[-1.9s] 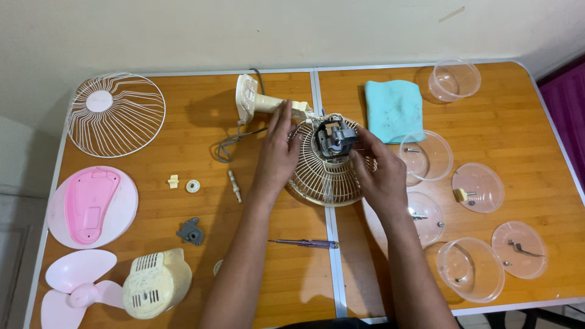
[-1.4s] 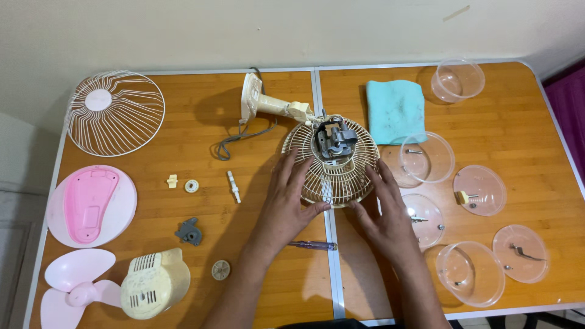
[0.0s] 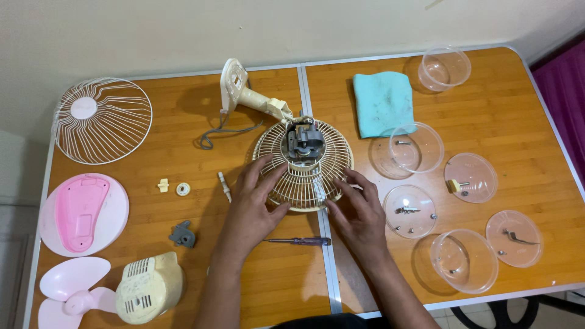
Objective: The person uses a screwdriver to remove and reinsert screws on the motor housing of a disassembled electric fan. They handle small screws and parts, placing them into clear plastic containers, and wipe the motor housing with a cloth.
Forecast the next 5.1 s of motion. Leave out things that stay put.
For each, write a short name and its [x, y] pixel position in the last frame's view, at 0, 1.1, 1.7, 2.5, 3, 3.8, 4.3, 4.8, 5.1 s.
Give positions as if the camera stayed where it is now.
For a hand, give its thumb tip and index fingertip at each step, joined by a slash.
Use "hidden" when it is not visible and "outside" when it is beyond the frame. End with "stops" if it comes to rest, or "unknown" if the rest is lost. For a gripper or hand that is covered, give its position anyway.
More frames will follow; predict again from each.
clear plastic tub with a bolt: [416, 148] [416, 148] [420, 146] [521, 144] [549, 168] [564, 183] [561, 183] [562, 194] [562, 194]
left hand: [289, 207]/[285, 165] [335, 196]/[338, 175] [397, 144]/[389, 129] [483, 155]/[506, 118] [515, 186]/[540, 139] [530, 191]/[548, 156] [527, 191]/[547, 155] [448, 156]/[456, 128] [408, 133]/[409, 108]
right hand: [327, 204]/[335, 179] [373, 177]/[376, 162] [441, 145]/[458, 133] [549, 153]/[555, 140] [554, 206]/outside [565, 213]/outside [562, 215]/outside [510, 182]/[535, 151] [458, 145]/[470, 109]

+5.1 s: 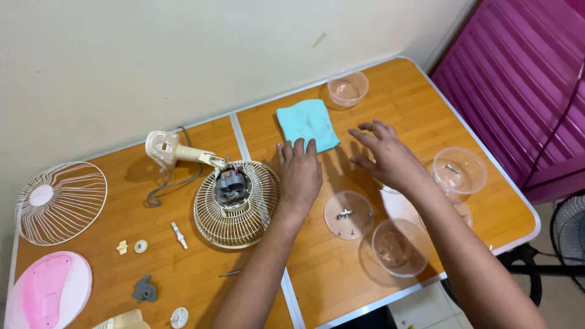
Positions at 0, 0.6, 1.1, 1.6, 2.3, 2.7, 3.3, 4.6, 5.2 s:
turquoise cloth: [307, 125] [304, 141] [312, 155] [325, 171] [299, 199] [270, 246] [277, 209] [242, 195] [241, 198]
left hand: [317, 162]/[311, 141] [302, 172]/[303, 165] [306, 179]/[308, 176] [310, 182]/[311, 168] [275, 244]/[285, 222] [257, 284]/[268, 281] [213, 223]/[204, 203] [221, 208]/[206, 176] [220, 213]/[182, 181]
right hand: [354, 162]/[352, 132] [332, 168]/[322, 149] [335, 178]/[330, 171] [343, 179]/[339, 169] [332, 198]/[326, 192] [275, 243]/[271, 211] [270, 203]/[277, 186] [244, 212]/[233, 196] [242, 217]/[227, 197]

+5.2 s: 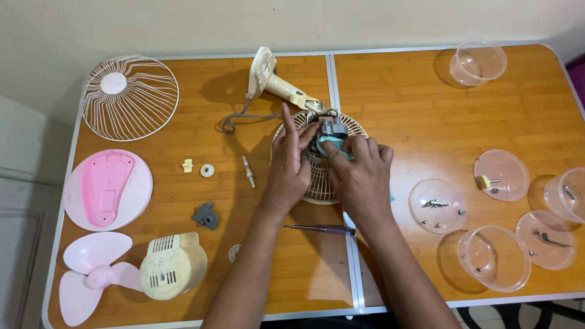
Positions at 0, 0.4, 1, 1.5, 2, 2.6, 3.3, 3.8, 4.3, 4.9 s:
turquoise cloth: [332, 146] [330, 148] [371, 157] [353, 137] [341, 165] [377, 164] [364, 159] [337, 187] [320, 169] [296, 207]
purple-handled screwdriver: [324, 228] [324, 228] [324, 228] [324, 228] [324, 228] [328, 235] [320, 240] stops
left hand: [304, 155]/[283, 106] [305, 157]/[288, 106] [306, 156]/[294, 107] [308, 154]/[305, 108] [305, 151]/[303, 110] [306, 150]/[305, 109] [303, 149]/[301, 108] [303, 150]/[299, 106] [302, 154]/[289, 136] [284, 173]/[281, 162]
right hand: [331, 167]/[324, 140] [325, 172]/[317, 148] [367, 156]/[367, 138] [350, 127]/[349, 113] [344, 183]/[341, 160] [382, 151]/[382, 135] [370, 150]/[372, 130] [334, 186]/[337, 168] [318, 175]/[330, 163] [317, 189]/[316, 160]

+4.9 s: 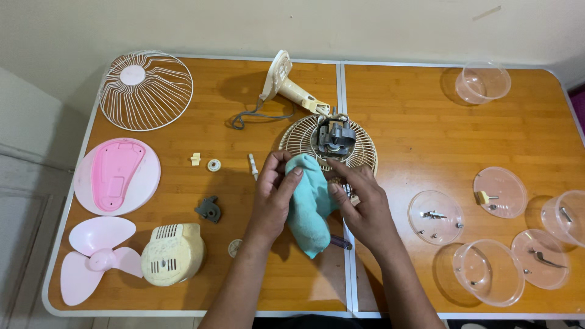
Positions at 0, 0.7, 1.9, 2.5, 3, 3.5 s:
turquoise cloth: [308, 203] [307, 181] [301, 140] [300, 154] [304, 151] [306, 168]
left hand: [299, 170]/[296, 160] [293, 152]/[277, 140] [303, 152]/[300, 123] [310, 170]/[307, 140] [319, 158]/[307, 126] [321, 174]/[316, 146]
right hand: [330, 187]/[330, 159] [330, 166]/[333, 161] [326, 193]/[336, 165] [326, 194]/[334, 164] [329, 195]/[337, 165] [332, 193]/[339, 164]

